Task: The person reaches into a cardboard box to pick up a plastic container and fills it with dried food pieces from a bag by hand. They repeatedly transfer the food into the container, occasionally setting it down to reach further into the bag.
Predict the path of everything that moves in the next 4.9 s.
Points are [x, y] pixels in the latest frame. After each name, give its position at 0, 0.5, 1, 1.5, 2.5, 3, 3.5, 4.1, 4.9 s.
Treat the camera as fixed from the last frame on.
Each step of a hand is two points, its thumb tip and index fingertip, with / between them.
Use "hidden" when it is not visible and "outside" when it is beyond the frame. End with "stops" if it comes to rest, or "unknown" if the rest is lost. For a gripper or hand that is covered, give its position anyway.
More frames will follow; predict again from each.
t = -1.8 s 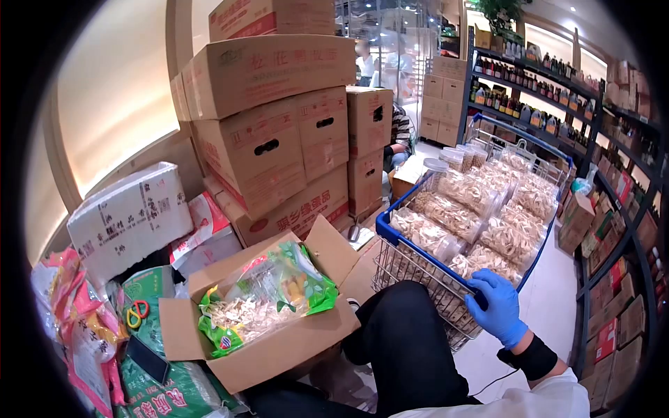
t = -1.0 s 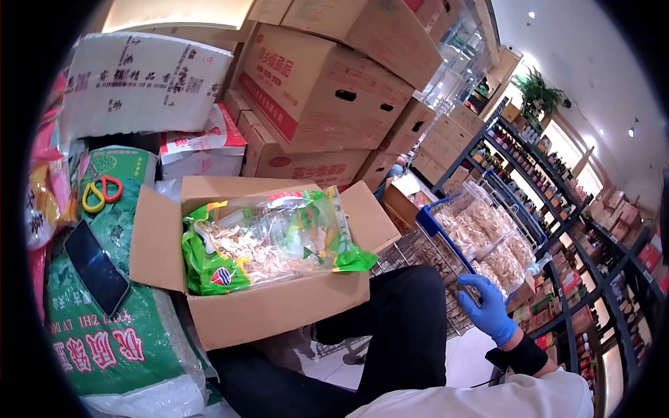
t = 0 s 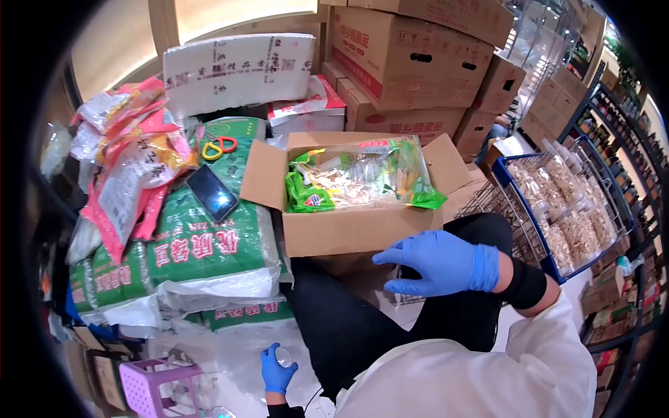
clear plastic jar: [282, 358] [284, 233] [358, 115] [315, 124] [319, 137] stops
green and clear bag of dried food: [361, 180] [361, 180] [361, 180] [363, 185] [356, 190] [355, 192] [354, 194] [353, 192] [353, 198]
left hand: [294, 362]/[272, 342] [259, 261]/[219, 214] [329, 102]/[327, 98] [285, 126]/[297, 131] [290, 131]/[299, 139] stops
right hand: [395, 284]/[384, 257] [400, 134]/[370, 158] [396, 86]/[372, 102] [361, 140]/[363, 141] [353, 157]/[363, 156] [363, 160]/[364, 163] [363, 170]/[366, 170] [361, 171]/[366, 173] [355, 181]/[356, 182]

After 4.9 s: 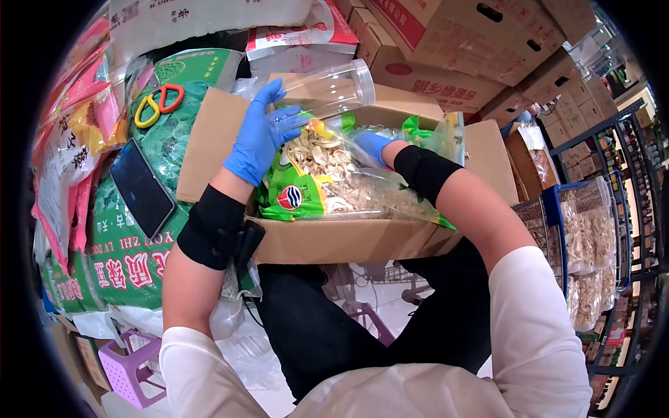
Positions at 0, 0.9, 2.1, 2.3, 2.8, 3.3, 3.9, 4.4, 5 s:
clear plastic jar: [322, 95] [320, 97] [321, 138] [323, 129] [352, 111] [314, 77] [347, 129] [354, 129] [304, 163]
green and clear bag of dried food: [350, 172] [352, 173] [392, 170] stops
single dried food slice: hidden hidden [352, 84] [376, 60] [403, 44] outside [386, 84] [404, 101] [380, 148]
left hand: [274, 80]/[287, 90] [274, 79]/[287, 91] [305, 101]/[340, 128] [300, 94]/[341, 118] [304, 101]/[352, 138] [264, 83]/[306, 89] [307, 96]/[339, 154] [314, 103]/[342, 159] [299, 113]/[334, 150]
right hand: [356, 150]/[357, 149] [353, 144]/[352, 144] [353, 89]/[375, 72] [372, 73]/[394, 57] [394, 49]/[408, 48] outside [366, 97]/[385, 74] [386, 111]/[406, 96] [385, 151]/[404, 134]

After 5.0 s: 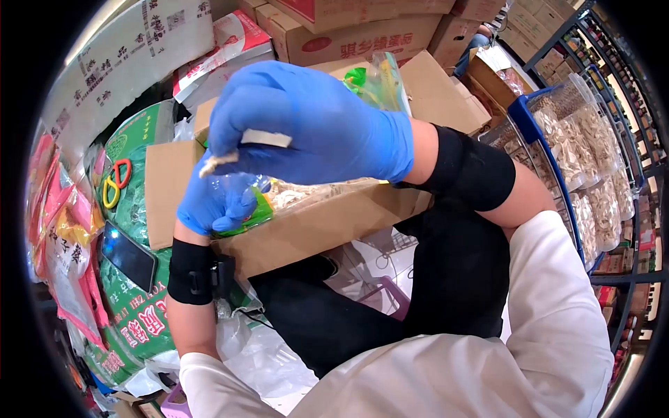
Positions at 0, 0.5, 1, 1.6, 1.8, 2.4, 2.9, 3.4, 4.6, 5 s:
clear plastic jar: [236, 180] [255, 111] [249, 119] [248, 118] [250, 118] [274, 126] [259, 123] [240, 106] [254, 120] [255, 125]
single dried food slice: [217, 163] [278, 35] [283, 58] [281, 78] [297, 42] [303, 39] [309, 32] [310, 34] hidden hidden
left hand: [215, 139]/[257, 156] [208, 124]/[243, 139] [203, 124]/[221, 138] [203, 125]/[220, 138] [207, 127]/[222, 133] [227, 130]/[244, 143] [229, 142]/[224, 125] [188, 130]/[220, 129] [200, 128]/[226, 134] [198, 128]/[227, 137]
right hand: [233, 158]/[226, 140] [266, 48]/[282, 37] [275, 68]/[288, 59] [273, 79]/[285, 74] [283, 51]/[292, 49] [288, 41]/[298, 43] [292, 32]/[302, 38] [315, 26]/[313, 40] [271, 89]/[292, 94] [285, 108]/[293, 90]

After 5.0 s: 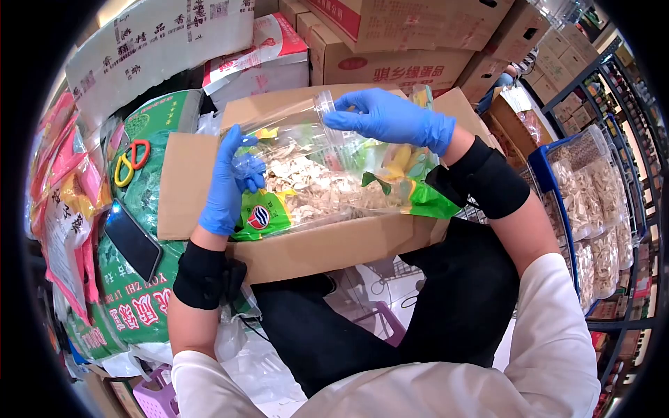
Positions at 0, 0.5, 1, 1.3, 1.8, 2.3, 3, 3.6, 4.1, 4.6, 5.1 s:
clear plastic jar: [287, 136] [297, 143] [275, 124] [291, 134] [282, 126] [283, 128] [282, 130] [282, 129] [289, 134] [310, 151] [308, 153]
green and clear bag of dried food: [334, 178] [334, 178] [341, 173] [343, 174] [343, 174] [341, 175] [340, 172] [342, 173] [341, 176] [349, 179] [350, 178]
handful of dried food slices: hidden hidden hidden hidden hidden hidden hidden hidden [364, 156] [374, 145] [372, 134]
left hand: [230, 127]/[257, 141] [237, 128]/[268, 163] [225, 126]/[256, 144] [233, 129]/[264, 142] [223, 127]/[255, 137] [224, 129]/[258, 139] [225, 127]/[256, 138] [229, 129]/[248, 137] [248, 141]/[251, 128] [284, 178]/[268, 135] [283, 182]/[266, 139]
right hand: [326, 127]/[332, 108] [354, 141]/[318, 86] [368, 172]/[367, 141] [357, 149]/[368, 143] [359, 172]/[358, 164] [367, 195]/[351, 187] [338, 205]/[318, 199] [349, 202]/[328, 196] [364, 173]/[354, 156] [374, 160]/[369, 142] [372, 142]/[370, 126]

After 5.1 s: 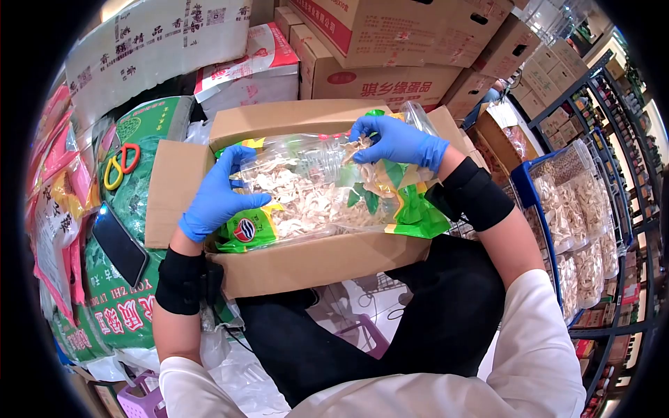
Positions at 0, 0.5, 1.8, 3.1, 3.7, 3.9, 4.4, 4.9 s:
clear plastic jar: [293, 167] [296, 167] [306, 169] [237, 118] [254, 144] [274, 161] [283, 167] [291, 170]
green and clear bag of dried food: [332, 193] [332, 195] [332, 195] [314, 187] [317, 191] stops
handful of dried food slices: [356, 149] [360, 138] [338, 152] [233, 138] [258, 172] [272, 181] stops
handful of dried food slices: hidden hidden hidden hidden hidden hidden [316, 202] [348, 180]
left hand: [268, 195]/[253, 151] [272, 200]/[262, 152] [265, 175]/[279, 169] [223, 169]/[241, 124] [279, 187]/[247, 136] [284, 199]/[259, 150] [282, 211]/[262, 159] [270, 203]/[262, 151]
right hand: [355, 157]/[354, 142] [360, 134]/[357, 123] [342, 131]/[333, 135] [330, 180]/[325, 177] [344, 214]/[336, 204] [332, 218]/[302, 195] [335, 214]/[323, 212] [355, 189]/[343, 175]

